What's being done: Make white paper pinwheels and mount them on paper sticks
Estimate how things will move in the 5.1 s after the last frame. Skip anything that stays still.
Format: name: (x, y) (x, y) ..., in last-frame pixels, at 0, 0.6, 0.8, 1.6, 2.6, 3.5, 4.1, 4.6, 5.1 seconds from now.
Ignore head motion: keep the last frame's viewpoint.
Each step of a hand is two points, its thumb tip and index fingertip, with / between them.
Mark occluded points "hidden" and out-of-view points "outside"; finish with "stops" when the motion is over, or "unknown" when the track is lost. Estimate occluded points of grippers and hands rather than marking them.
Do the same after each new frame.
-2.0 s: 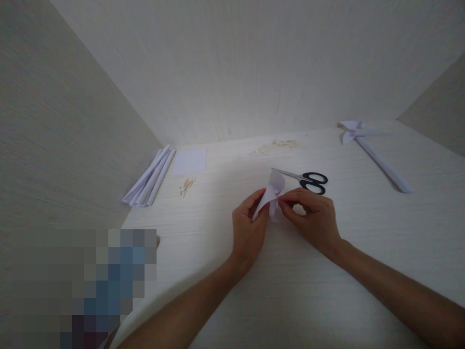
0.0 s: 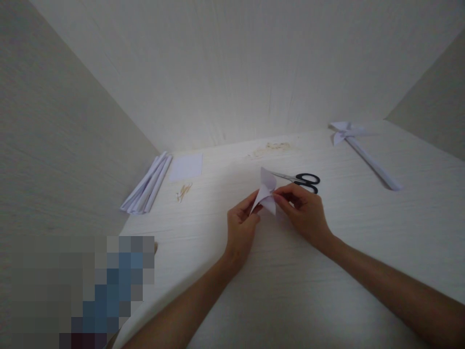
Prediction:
white paper pinwheel head: (267, 192) (270, 194) (265, 199) (265, 203) (265, 204) (265, 213) stops
left hand: (262, 213)/(265, 188) (259, 206)/(268, 195) (258, 204)/(260, 200) (258, 211)/(267, 206) (257, 212)/(268, 211) (258, 212)/(267, 222) (259, 211)/(271, 214) (259, 212)/(271, 215) (259, 213)/(273, 211)
right hand: (276, 198)/(273, 197) (276, 194)/(274, 194) (272, 198)/(272, 199) (273, 201)/(273, 203) (273, 204)/(273, 207) (274, 216)/(273, 211) (277, 215)/(274, 213) stops

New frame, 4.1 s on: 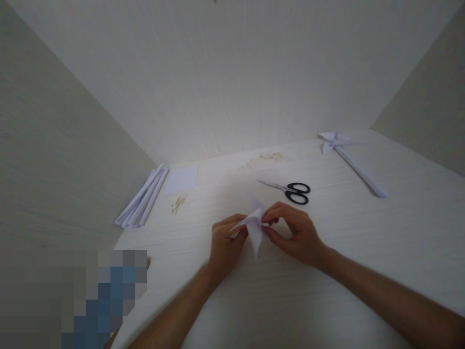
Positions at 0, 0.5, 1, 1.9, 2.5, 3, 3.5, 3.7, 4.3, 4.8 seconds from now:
right hand: (267, 228)/(263, 226) (268, 228)/(264, 228) (267, 228)/(264, 229) (269, 237)/(255, 230) (264, 230)/(253, 226) (259, 225)/(261, 228) (261, 224)/(269, 231) (261, 224)/(267, 233) (260, 223)/(267, 234) (264, 224)/(262, 224)

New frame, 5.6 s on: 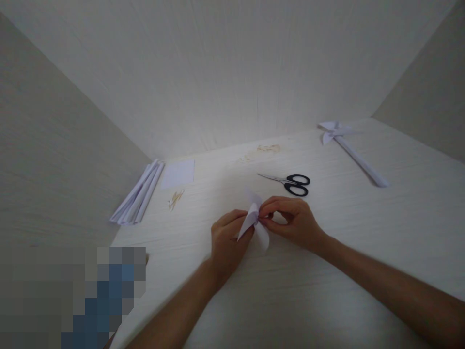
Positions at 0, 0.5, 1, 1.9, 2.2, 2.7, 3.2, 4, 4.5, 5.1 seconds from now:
white paper pinwheel head: (256, 219) (257, 218) (257, 219) (255, 217) (255, 217) (253, 217) (248, 213) (246, 211) (252, 215) (256, 212)
left hand: (252, 222)/(259, 222) (252, 222)/(259, 226) (253, 221)/(261, 224) (260, 220)/(266, 225) (261, 222)/(267, 223) (262, 223)/(266, 222) (254, 214)/(252, 218) (246, 214)/(245, 217) (253, 220)/(250, 219) (253, 216)/(252, 218)
right hand: (262, 221)/(260, 221) (267, 219)/(264, 221) (264, 219)/(262, 221) (264, 217)/(262, 220) (263, 217)/(261, 221) (260, 216)/(257, 220) (279, 199)/(264, 198) (270, 210)/(259, 212) (263, 213)/(258, 212) (263, 213)/(261, 213)

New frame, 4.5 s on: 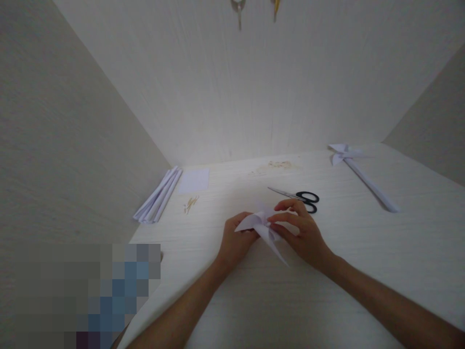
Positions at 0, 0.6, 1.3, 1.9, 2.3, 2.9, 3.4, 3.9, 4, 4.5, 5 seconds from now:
white paper pinwheel head: (262, 225) (267, 222) (271, 223) (272, 216) (271, 216) (273, 216) (282, 210) (282, 211) (281, 211) (279, 213) (279, 208)
rolled white paper stick: hidden hidden hidden hidden hidden (176, 179) (239, 224) (249, 256) (250, 258) (242, 260) (241, 259)
left hand: (264, 229)/(260, 228) (264, 225)/(263, 227) (256, 221)/(263, 219) (178, 174)/(176, 174) (174, 179)/(167, 185) (184, 162)/(186, 165) (248, 191)/(252, 188) (256, 218)/(253, 209) (256, 216)/(253, 210) (255, 213)/(258, 208) (260, 213)/(264, 201)
right hand: (273, 223)/(268, 222) (273, 224)/(271, 224) (275, 222)/(271, 222) (278, 217)/(275, 216) (277, 215)/(274, 216) (277, 216)/(275, 217) (286, 212)/(284, 213) (285, 212)/(286, 215) (283, 213)/(283, 215) (281, 214)/(282, 215) (283, 208)/(282, 212)

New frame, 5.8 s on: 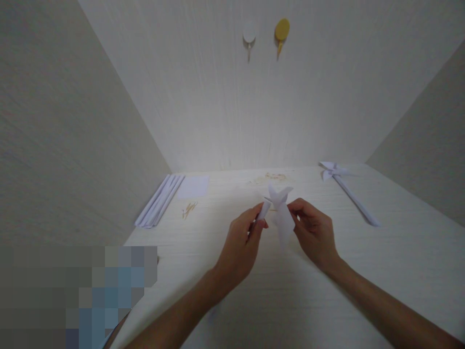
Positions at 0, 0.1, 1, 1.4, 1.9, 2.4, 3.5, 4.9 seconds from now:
white paper pinwheel head: (282, 207) (282, 208) (277, 210) (277, 212) stops
rolled white paper stick: (240, 257) (241, 257) (240, 259) (241, 260) (239, 260) (241, 259) (242, 262) (237, 268)
left hand: (267, 223)/(270, 206) (267, 224)/(270, 206) (264, 223)/(267, 207) (263, 222)/(271, 213) (261, 222)/(271, 210) (259, 222)/(266, 204) (260, 225)/(270, 209) (265, 216)/(266, 215)

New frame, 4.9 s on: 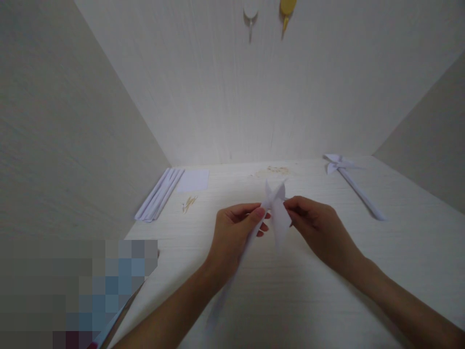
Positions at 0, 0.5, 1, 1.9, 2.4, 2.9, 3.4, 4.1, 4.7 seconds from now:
white paper pinwheel head: (278, 207) (279, 208) (282, 207) (281, 208) (278, 209) (275, 205) (273, 207) (270, 206) (245, 199)
rolled white paper stick: (238, 263) (244, 266) (249, 267) (245, 270) (243, 270) (246, 267) (248, 270) stops
left hand: (268, 209)/(268, 208) (267, 208)/(270, 215) (270, 210)/(274, 219) (272, 212)/(273, 219) (270, 209)/(272, 214) (266, 205)/(270, 208) (268, 209)/(273, 213) (265, 210)/(268, 212) (248, 209)/(252, 199)
right hand: (284, 211)/(280, 217) (288, 213)/(282, 219) (290, 216)/(285, 225) (292, 219)/(283, 223) (287, 217)/(280, 225) (287, 215)/(280, 215) (285, 220)/(276, 220) (282, 220)/(276, 215) (273, 235)/(287, 247)

